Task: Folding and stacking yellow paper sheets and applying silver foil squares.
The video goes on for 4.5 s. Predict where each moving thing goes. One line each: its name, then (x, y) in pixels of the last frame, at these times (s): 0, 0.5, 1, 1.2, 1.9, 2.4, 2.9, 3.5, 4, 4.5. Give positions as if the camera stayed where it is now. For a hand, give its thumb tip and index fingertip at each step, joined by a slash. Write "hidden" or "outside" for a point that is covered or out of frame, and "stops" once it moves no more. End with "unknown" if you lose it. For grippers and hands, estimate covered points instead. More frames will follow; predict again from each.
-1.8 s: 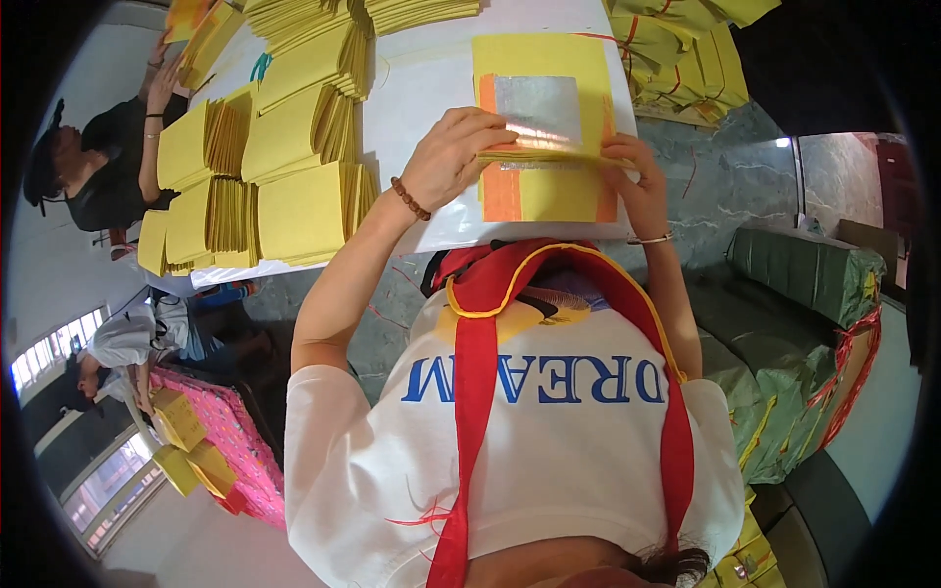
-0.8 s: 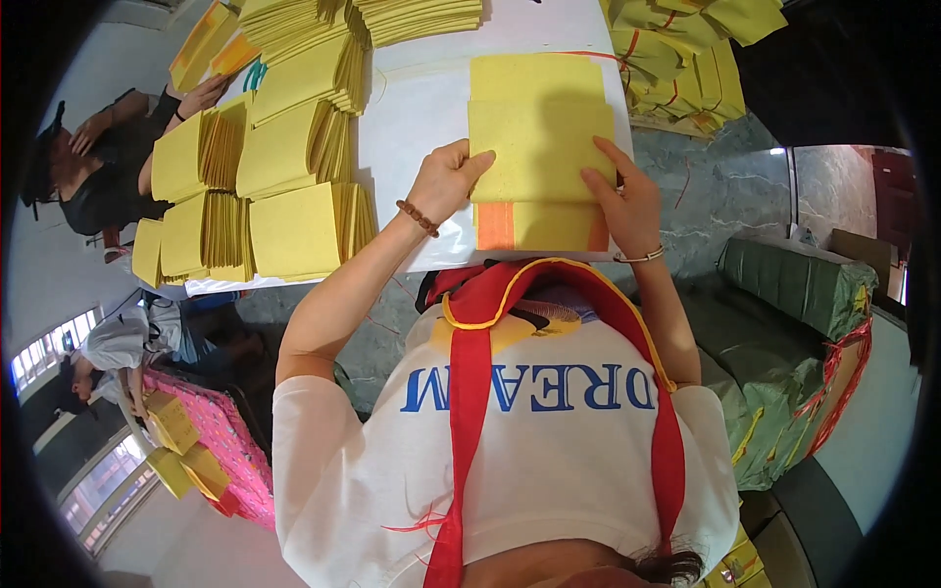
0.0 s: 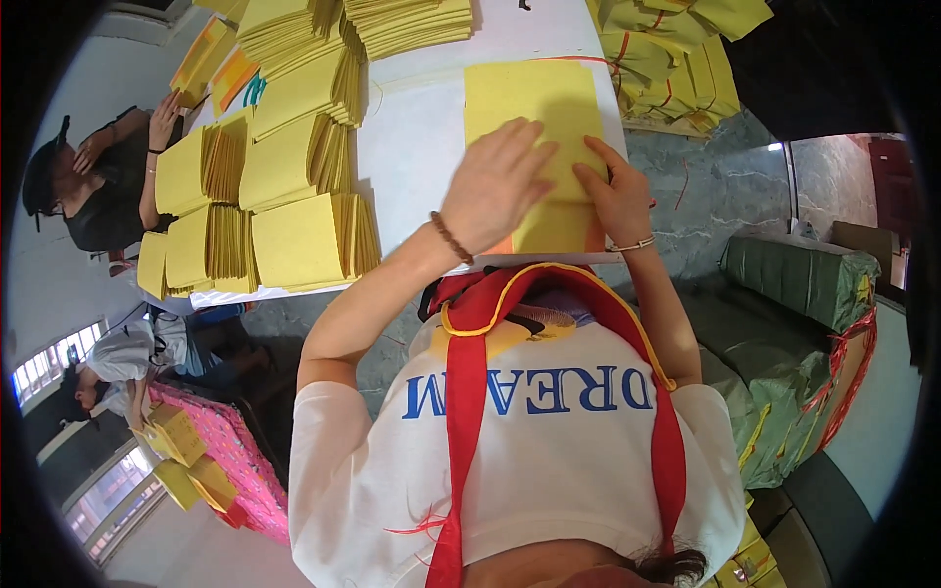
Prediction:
yellow paper sheet with silver foil square: (538, 156) (536, 155) (532, 155) (536, 153) (302, 240) (317, 241) (299, 242) stops
yellow paper sheet with silver foil square: (550, 229) (550, 229) (550, 229) (550, 229) (550, 229) (550, 229) (550, 229) (535, 166) stops
left hand: (543, 187)/(546, 143) (552, 205)/(561, 155) (539, 197)/(559, 156) (535, 185)/(554, 143) (293, 267)/(302, 234) (316, 283)/(321, 239) (364, 264)/(353, 216) (506, 230)/(509, 218) (494, 193)/(493, 196) (475, 190)/(498, 162)
right hand: (579, 168)/(588, 143) (563, 213)/(576, 172) (586, 216)/(592, 171) (598, 202)/(625, 156) (575, 215)/(570, 184) (575, 215)/(570, 184) (569, 218)/(566, 186) (614, 188)/(585, 180) (614, 190)/(585, 179) (593, 192)/(589, 169)

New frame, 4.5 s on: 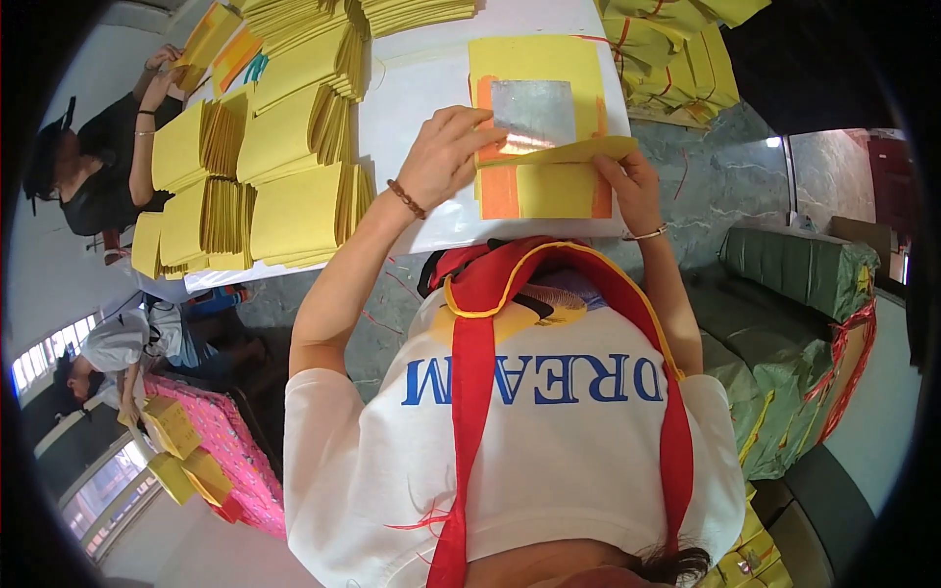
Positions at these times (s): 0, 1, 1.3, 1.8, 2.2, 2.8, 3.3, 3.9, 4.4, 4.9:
yellow paper sheet with silver foil square: (541, 132) (532, 118) (532, 117) (529, 118) (530, 116) (445, 116) (279, 231) hidden hidden hidden
stack of folded yellow paper sheets: (307, 215) (307, 215) (307, 215) (307, 215) (307, 215) (307, 215) (307, 215) (327, 209) (326, 215) (331, 237)
left hand: (479, 158)/(502, 129) (480, 140)/(472, 132) (480, 140)/(464, 115) (549, 155)/(556, 121) (556, 171)/(563, 123) (454, 143)/(474, 104) (289, 238)/(297, 203) (285, 239)/(275, 229) (290, 226)/(313, 227) (310, 263)/(321, 246)
right hand: (597, 163)/(593, 141) (578, 136)/(584, 108) (578, 134)/(583, 111) (579, 135)/(587, 111) (571, 169)/(576, 125) (656, 115)/(643, 90) (379, 203)/(383, 169) (351, 211)/(361, 172) (353, 211)/(354, 180) (355, 229)/(346, 199)

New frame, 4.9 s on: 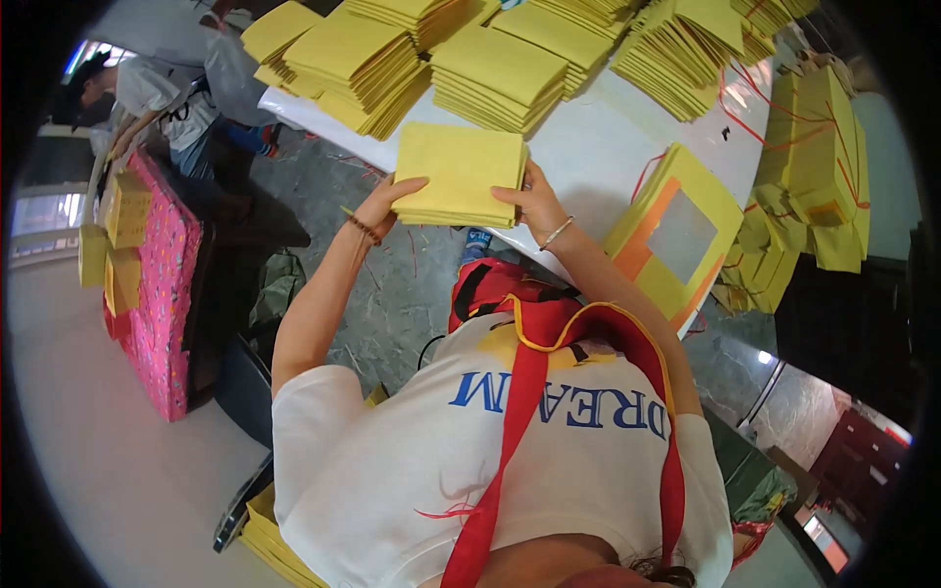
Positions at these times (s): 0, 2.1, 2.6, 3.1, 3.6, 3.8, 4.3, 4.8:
stack of folded yellow paper sheets: (460, 175) (603, 115) (596, 120) (590, 122) (587, 123) (586, 123) (568, 121) (519, 132)
left hand: (422, 178)/(432, 172) (545, 130)/(540, 84) (549, 115)/(539, 75) (554, 110)/(534, 84) (568, 112)/(528, 88) (569, 109)/(523, 89) (494, 143)/(453, 87) (508, 162)/(425, 107)
right hand: (494, 188)/(499, 159) (637, 135)/(591, 115) (631, 142)/(584, 124) (625, 146)/(580, 127) (624, 146)/(578, 129) (622, 145)/(575, 131) (608, 157)/(585, 140) (557, 187)/(575, 139)

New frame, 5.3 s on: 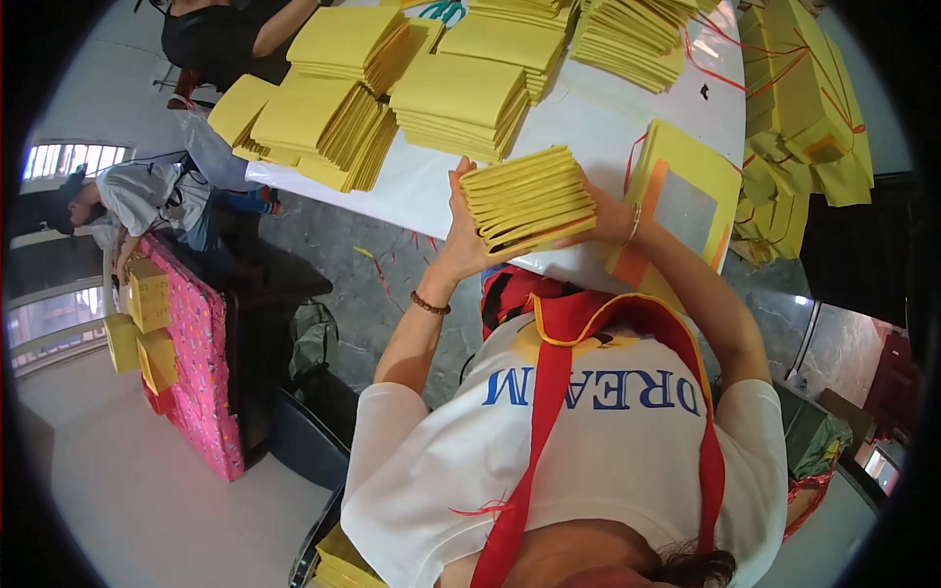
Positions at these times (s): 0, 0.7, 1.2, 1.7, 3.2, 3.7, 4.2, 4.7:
stack of folded yellow paper sheets: (526, 201) (534, 192) (529, 191) (530, 191) (538, 185) (523, 188) (530, 174) (512, 176)
left hand: (526, 246)/(456, 161) (527, 238)/(486, 173) (486, 250)/(449, 160) (430, 184)/(434, 127) (527, 227)/(476, 151) (523, 237)/(494, 163) (501, 231)/(396, 152) (512, 213)/(518, 122)
right hand: (556, 249)/(551, 152) (555, 236)/(565, 126) (550, 225)/(559, 148) (548, 226)/(557, 149) (557, 231)/(563, 111) (547, 211)/(520, 153) (569, 207)/(572, 133) (527, 235)/(549, 120)

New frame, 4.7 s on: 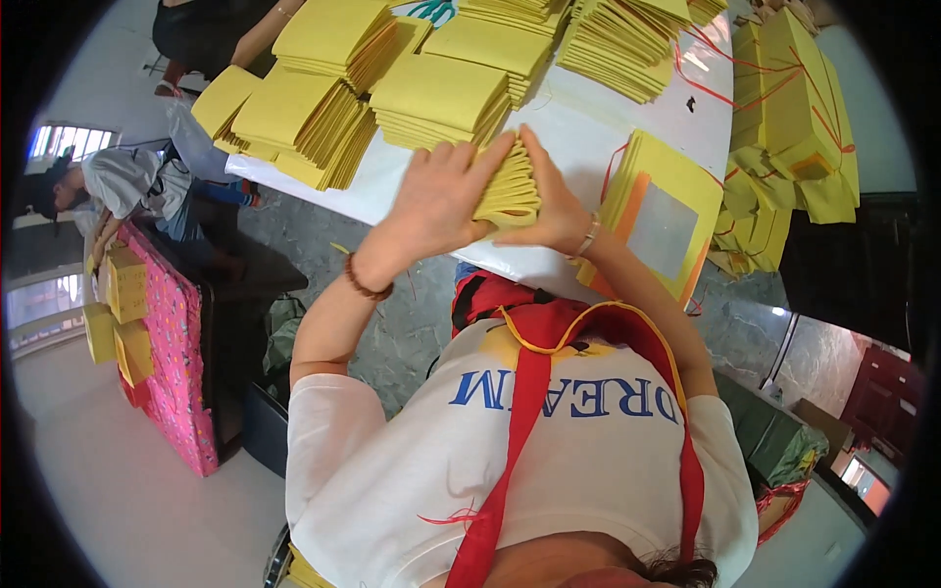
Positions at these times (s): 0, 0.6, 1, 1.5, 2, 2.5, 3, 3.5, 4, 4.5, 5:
stack of folded yellow paper sheets: (488, 184) (486, 204) (495, 203) (494, 202) (491, 196) (502, 163) (492, 169) (485, 187) (489, 183) (513, 139) (484, 43)
left hand: (486, 221)/(497, 130) (475, 270)/(436, 175) (487, 250)/(477, 208) (487, 238)/(484, 215) (481, 241)/(474, 207) (470, 247)/(390, 176) (469, 227)/(368, 154) (468, 228)/(390, 176) (462, 212)/(377, 158) (362, 164)/(388, 128) (438, 61)/(440, 46)

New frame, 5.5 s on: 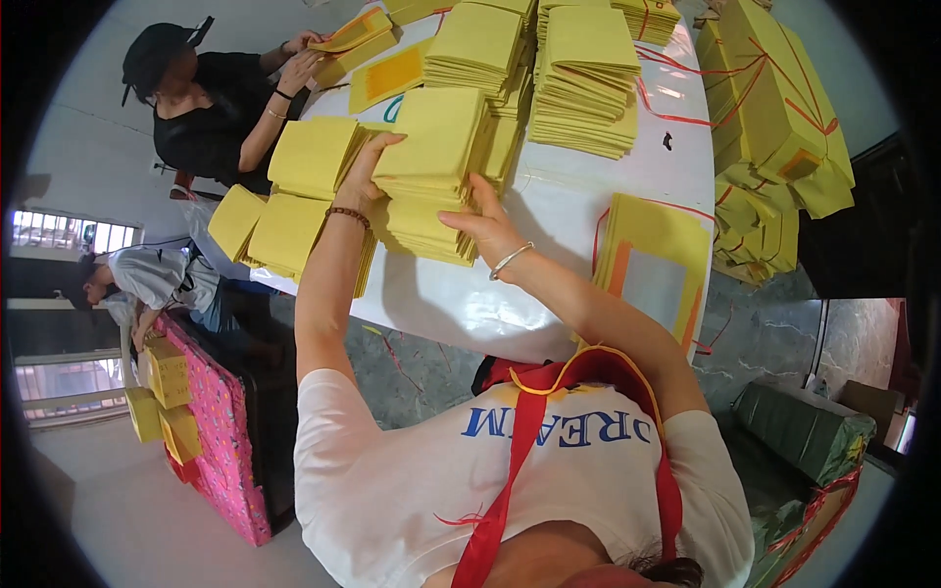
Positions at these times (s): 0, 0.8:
left hand: (397, 131)/(414, 135) (392, 112)/(412, 122)

